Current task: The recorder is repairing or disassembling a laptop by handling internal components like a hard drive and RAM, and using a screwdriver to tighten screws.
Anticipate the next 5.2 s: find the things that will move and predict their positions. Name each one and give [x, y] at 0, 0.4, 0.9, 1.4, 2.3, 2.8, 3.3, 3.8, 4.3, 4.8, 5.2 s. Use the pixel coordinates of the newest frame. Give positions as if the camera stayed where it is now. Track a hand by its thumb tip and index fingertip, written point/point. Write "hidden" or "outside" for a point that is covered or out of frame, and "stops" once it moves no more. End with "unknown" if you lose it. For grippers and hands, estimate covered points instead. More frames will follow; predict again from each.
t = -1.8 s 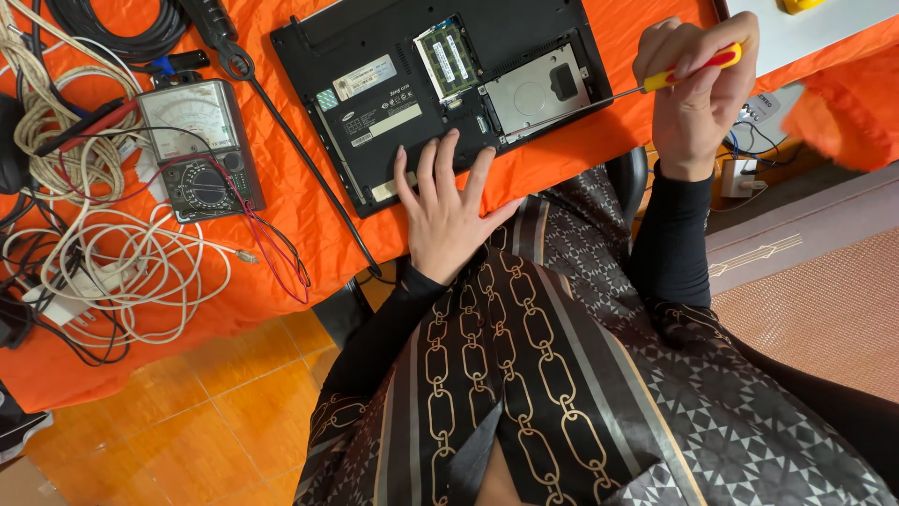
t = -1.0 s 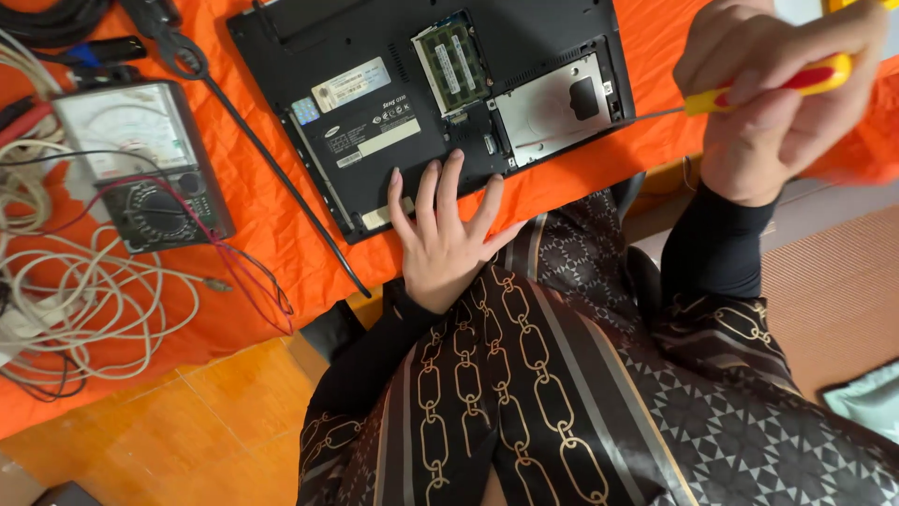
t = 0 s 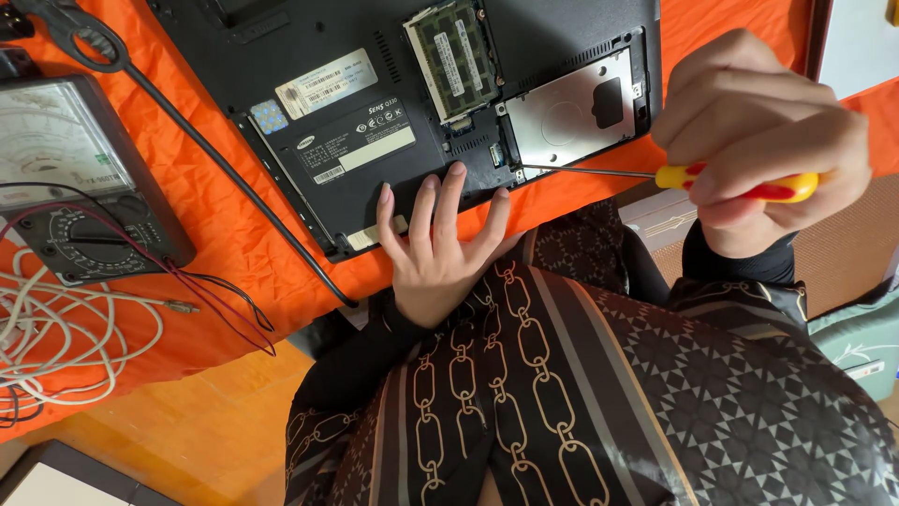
yellow and red handled screwdriver: [662, 176] [685, 175] [707, 176] [711, 188] [708, 210] [695, 233] [637, 292] [652, 290] [788, 223] [809, 212] [836, 177]
left hand: [493, 202]/[497, 187] [529, 234]/[497, 183] [530, 236]/[503, 182] [534, 235]/[506, 184] [479, 203]/[475, 181] [469, 178]/[487, 161] [448, 156]/[448, 169] [466, 165]/[448, 179] [453, 144]/[447, 161] [451, 140]/[463, 134] [378, 120]/[398, 108]
right hand: [702, 247]/[693, 198] [744, 219]/[733, 187] [768, 228]/[748, 194] [782, 251]/[753, 199] [714, 225]/[762, 225] [756, 279]/[755, 239] [661, 324]/[672, 313] [675, 334]/[681, 311] [895, 265]/[844, 233] [884, 251]/[812, 218] [868, 157]/[841, 186]

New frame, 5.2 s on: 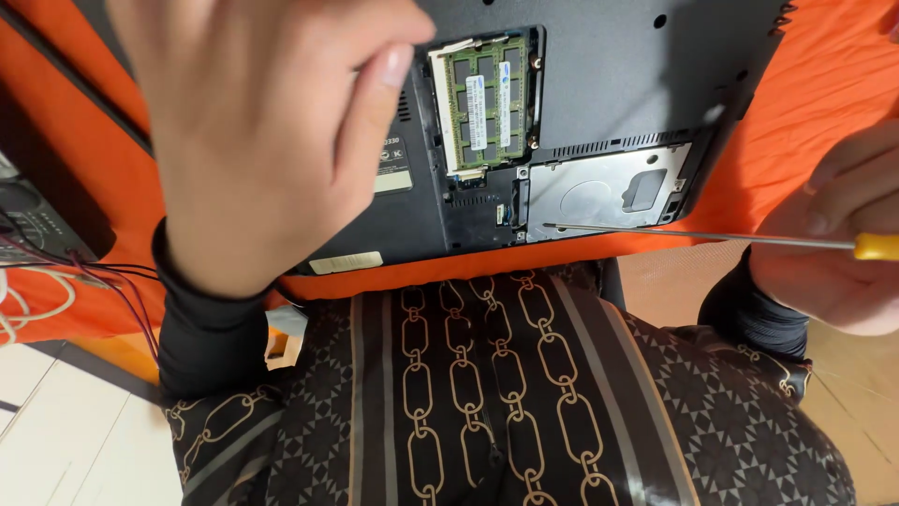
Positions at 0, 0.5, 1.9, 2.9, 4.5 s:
yellow and red handled screwdriver: [857, 246] [822, 262] [774, 217] [709, 249] outside
left hand: [383, 89]/[421, 80] [374, 70]/[411, 51] [377, 21]/outside [384, 36]/outside [391, 37]/[415, 7]
right hand: outside/[853, 253] [806, 236]/[835, 248] [812, 251]/[868, 224] [757, 340]/[762, 278] outside

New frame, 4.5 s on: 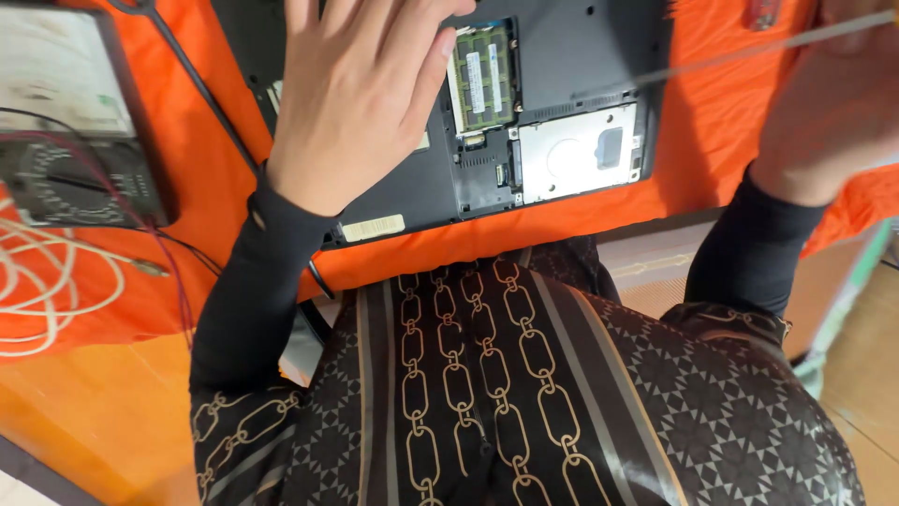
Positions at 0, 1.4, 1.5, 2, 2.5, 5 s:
yellow and red handled screwdriver: [829, 32] outside outside [750, 53] [758, 48] hidden
left hand: [420, 38]/[437, 15] outside [417, 0]/outside [414, 1]/outside [413, 5]/outside outside
right hand: outside outside outside [804, 50]/[796, 51] [816, 67]/[805, 48] unknown

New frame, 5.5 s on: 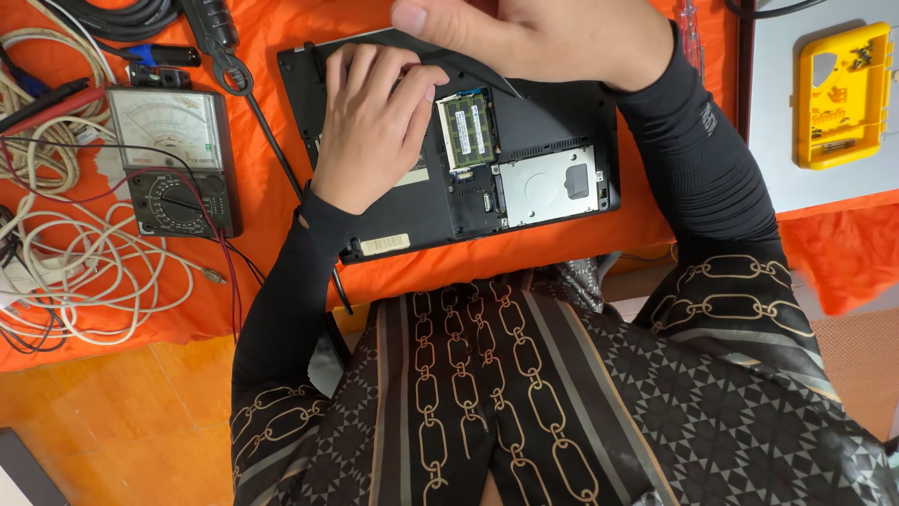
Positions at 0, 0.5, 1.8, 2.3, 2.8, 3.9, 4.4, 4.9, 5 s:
yellow and red handled screwdriver: [503, 79] [503, 80] hidden hidden [597, 19] [696, 72] [623, 67] [545, 63] [547, 63]

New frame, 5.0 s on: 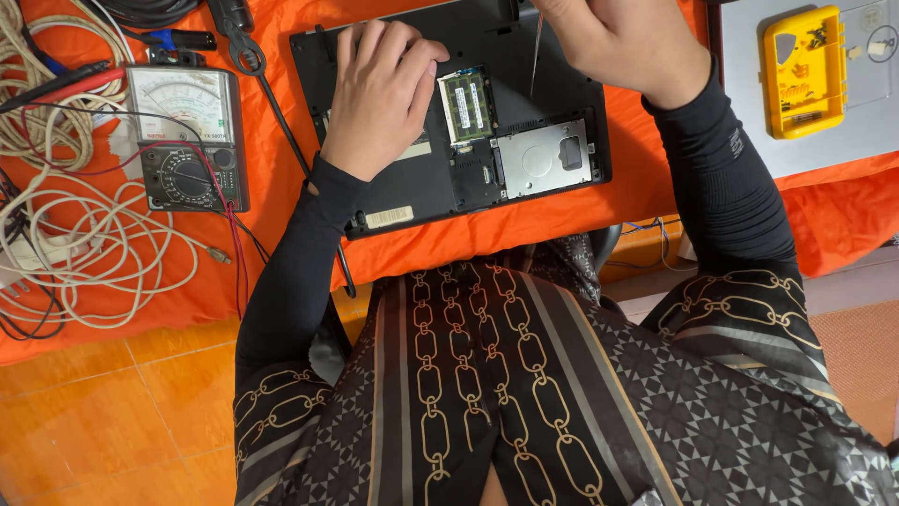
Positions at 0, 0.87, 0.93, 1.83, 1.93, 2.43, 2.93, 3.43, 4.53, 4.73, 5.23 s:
yellow and red handled screwdriver: [539, 22] [552, 18] [554, 18] [564, 16] [565, 16] [578, 8] [620, 5] [682, 88] [646, 122] stops
right hand: outside/[543, 10] outside/[563, 11] outside/[563, 9] outside/[579, 12] outside/[582, 16] outside/[593, 12] outside/[663, 16] [748, 62]/[707, 83] [707, 96]/[673, 111] [702, 97]/[669, 114] [698, 98]/[666, 117]

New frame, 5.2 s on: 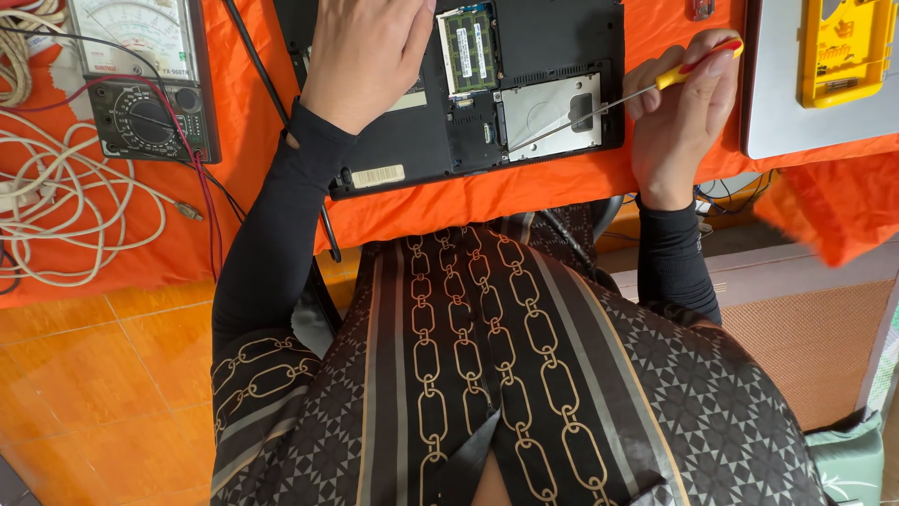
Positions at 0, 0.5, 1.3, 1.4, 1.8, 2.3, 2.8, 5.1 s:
yellow and red handled screwdriver: [660, 83] [663, 87] [641, 181] [640, 183] [705, 151] [761, 94] [765, 148] [619, 200]
left hand: [411, 10]/[420, 0] [410, 9]/outside [416, 5]/outside [417, 6]/[419, 0] outside outside outside outside
right hand: [724, 56]/[686, 78] [724, 67]/[690, 86] [674, 199]/[671, 186] [672, 206]/[667, 192] [761, 188]/[752, 154] [825, 125]/[797, 97] [795, 200]/[787, 145] [625, 199]/[639, 214]

